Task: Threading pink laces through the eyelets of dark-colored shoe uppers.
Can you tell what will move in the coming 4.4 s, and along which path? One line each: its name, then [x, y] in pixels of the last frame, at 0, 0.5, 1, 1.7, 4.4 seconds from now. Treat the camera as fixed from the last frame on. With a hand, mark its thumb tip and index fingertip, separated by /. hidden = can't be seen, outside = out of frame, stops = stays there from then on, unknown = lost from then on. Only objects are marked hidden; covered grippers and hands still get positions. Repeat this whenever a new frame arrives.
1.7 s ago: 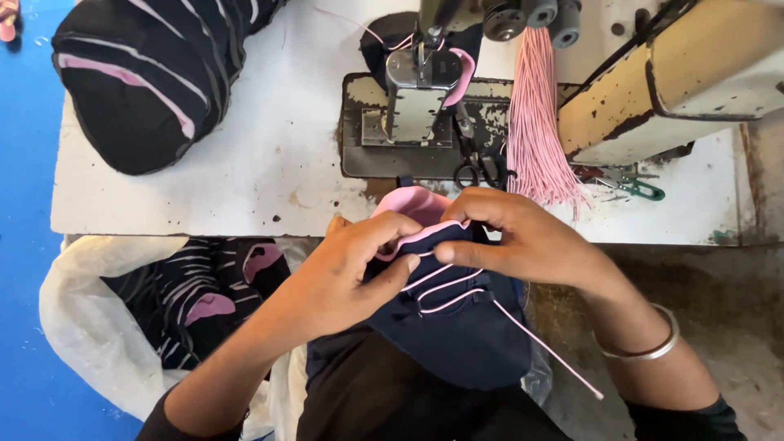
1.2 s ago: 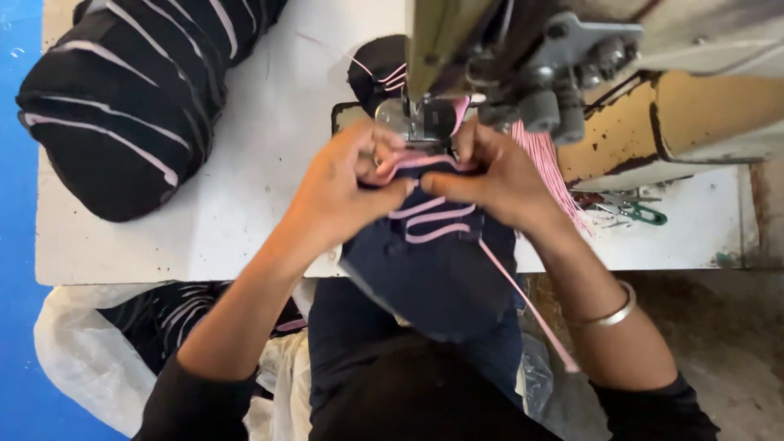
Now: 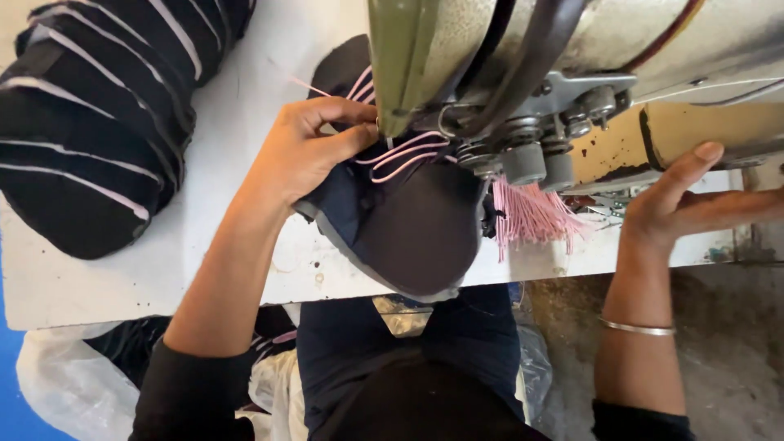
dark shoe upper with pink lining and lace: [404, 211] [406, 211] [411, 215] [411, 215] [361, 102]
dark shoe upper with pink lining and lace: [347, 74] [347, 74] [347, 74] [354, 45] hidden
black-handled scissors: hidden hidden hidden [506, 242] [461, 204]
left hand: [369, 133]/[378, 120] [371, 133]/[385, 121] [346, 93]/[296, 79] [386, 90]/[370, 54] [492, 163]/[481, 140]
right hand: [698, 155]/outside [714, 150]/outside [501, 222]/[509, 193] [505, 223]/[494, 245] outside

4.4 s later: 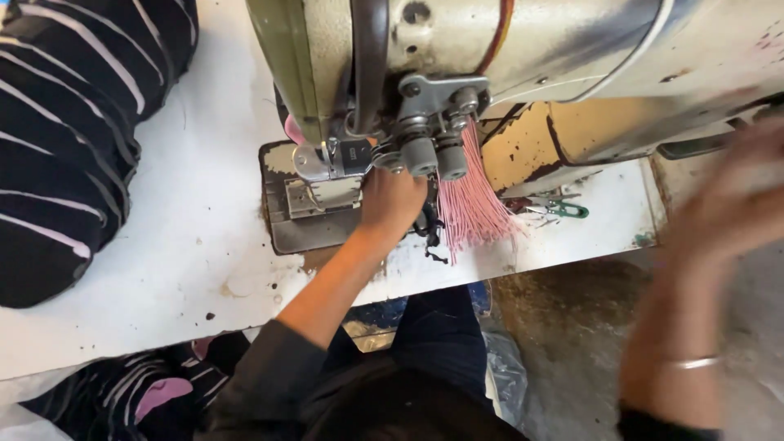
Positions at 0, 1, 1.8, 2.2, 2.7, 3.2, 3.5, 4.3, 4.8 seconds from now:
dark shoe upper with pink lining: [39, 257] [39, 257] [39, 257] outside [261, 303] [336, 341] [350, 347] [319, 319] [315, 323]
pink lace: hidden [368, 309] [377, 340] [364, 339] [356, 299] [362, 339] [384, 342] [370, 316] [330, 327]
left hand: [419, 169]/[409, 149] [356, 245]/[376, 261] [125, 251]/[59, 259] [104, 236]/[38, 208] [174, 373]/[198, 296] [275, 319]/[258, 280] [309, 323]/[280, 283] [309, 326]/[308, 314] [308, 331]/[305, 317]
right hand: [749, 150]/[740, 142] [395, 378]/[397, 370] [404, 271]/[380, 286] [370, 302]/[354, 312] [357, 303]/[351, 303] [361, 334]/[355, 333] [382, 327]/[373, 335] [383, 317]/[374, 307] [342, 336]/[342, 324]

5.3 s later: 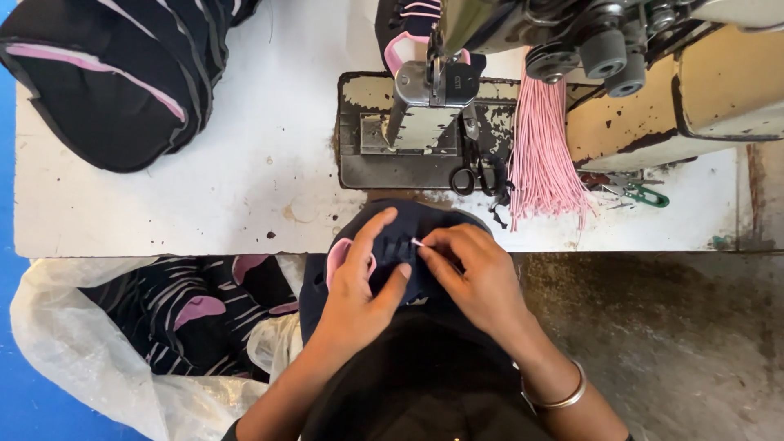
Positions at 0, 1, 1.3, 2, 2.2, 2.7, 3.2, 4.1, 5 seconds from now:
dark shoe upper with pink lining: [407, 251] [411, 241] [413, 240] [407, 252] [408, 258] [416, 278] [417, 279] [422, 258] [427, 276]
pink lace: [419, 244] [441, 233] [437, 226] [424, 263] [432, 269] [426, 308] [428, 312] [446, 246] [429, 265]
left hand: [403, 271]/[394, 223] [415, 292]/[406, 245] [411, 287]/[405, 243] [407, 291]/[382, 206] [415, 300]/[395, 224] [405, 286]/[409, 256] [404, 283]/[410, 268] [412, 302]/[405, 248] [410, 327]/[413, 267]
right hand: [424, 256]/[432, 242] [443, 286]/[443, 274] [428, 287]/[429, 272] [436, 255]/[437, 247] [459, 234]/[457, 228] [428, 278]/[428, 268] [431, 278]/[432, 267] [491, 195]/[490, 191] [433, 319]/[428, 308]

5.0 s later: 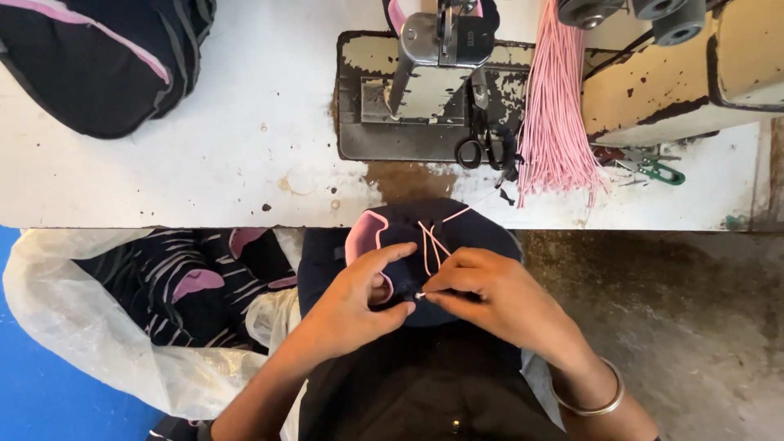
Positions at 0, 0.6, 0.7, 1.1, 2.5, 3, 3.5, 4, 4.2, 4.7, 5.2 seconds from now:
dark shoe upper with pink lining: [429, 260] [432, 239] [435, 235] [418, 238] [450, 307] [453, 137] [454, 100] [450, 98] [446, 97] [444, 101] [465, 88]
pink lace: [431, 247] [428, 233] [429, 228] [421, 252] [453, 286] [468, 95] [466, 41] [454, 34] [454, 28] [454, 33] [464, 16]
left hand: [410, 312]/[414, 249] [392, 266]/[404, 230] [399, 260]/[395, 216] [396, 265]/[383, 229] [408, 261]/[421, 221] [427, 49]/[419, 7] [423, 4]/outside [419, 0]/outside outside outside outside
right hand: [435, 304]/[430, 293] [420, 306]/[408, 288] [407, 298]/[405, 283] [431, 254]/[438, 229] [434, 256]/[447, 230] [464, 58]/[482, 43] outside outside [766, 70]/outside outside [773, 80]/outside

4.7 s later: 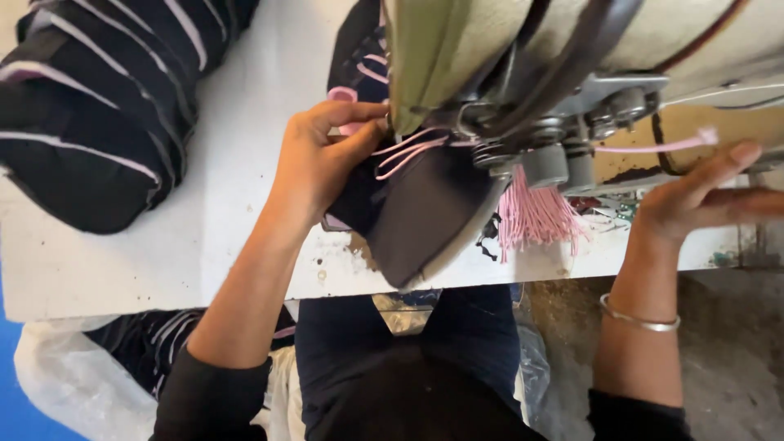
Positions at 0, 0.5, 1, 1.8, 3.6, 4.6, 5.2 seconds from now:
dark shoe upper with pink lining and lace: [359, 64] [359, 64] [379, 49] hidden hidden hidden hidden
dark shoe upper with pink lining: [414, 198] [431, 188] [430, 192] [430, 192] [371, 65] [373, 81] [373, 81]
pink lace: [413, 151] [420, 139] [385, 71] stops
pink lace: hidden hidden hidden hidden hidden [518, 246] [439, 303]
left hand: [376, 120]/[385, 106] [384, 113]/[389, 101] [390, 75]/[370, 56] [354, 4]/outside [512, 138]/[492, 105] [448, 284]/[440, 262] [429, 226]/[444, 241]
right hand: [743, 150]/outside [714, 185]/[733, 193] [471, 209]/[480, 189] [484, 207]/[479, 192] unknown

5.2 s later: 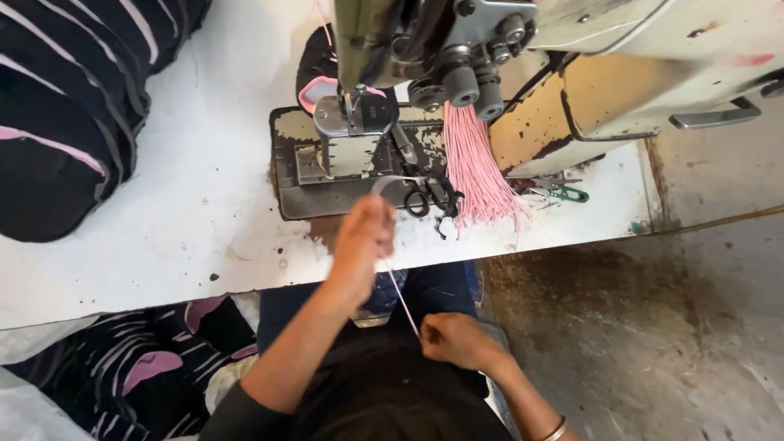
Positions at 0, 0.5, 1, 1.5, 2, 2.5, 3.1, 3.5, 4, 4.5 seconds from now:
dark shoe upper with pink lining: [47, 184] [47, 184] [19, 171] [218, 244] [330, 269] [340, 284] [331, 284] [332, 287] [337, 293] [356, 285]
pink lace: [394, 282] [382, 251] [387, 269] [358, 264] [380, 281] [398, 250] [350, 287] [351, 284] [354, 276] [385, 257]
left hand: [378, 203]/[393, 218] [381, 267]/[387, 280] [135, 164]/[64, 126] [213, 284]/[193, 237] [285, 276]/[254, 246] [339, 294]/[340, 259] [329, 278]/[326, 268] [332, 284]/[329, 270] [341, 310]/[320, 253] [349, 328]/[359, 300]
right hand: [426, 347]/[427, 342] [391, 244]/[374, 246] [391, 262]/[381, 260] [359, 264]/[352, 264] [385, 277]/[385, 275] [399, 266]/[401, 261] [368, 292]/[367, 278] [361, 291]/[363, 278] [361, 283]/[364, 270] [427, 227]/[424, 225]

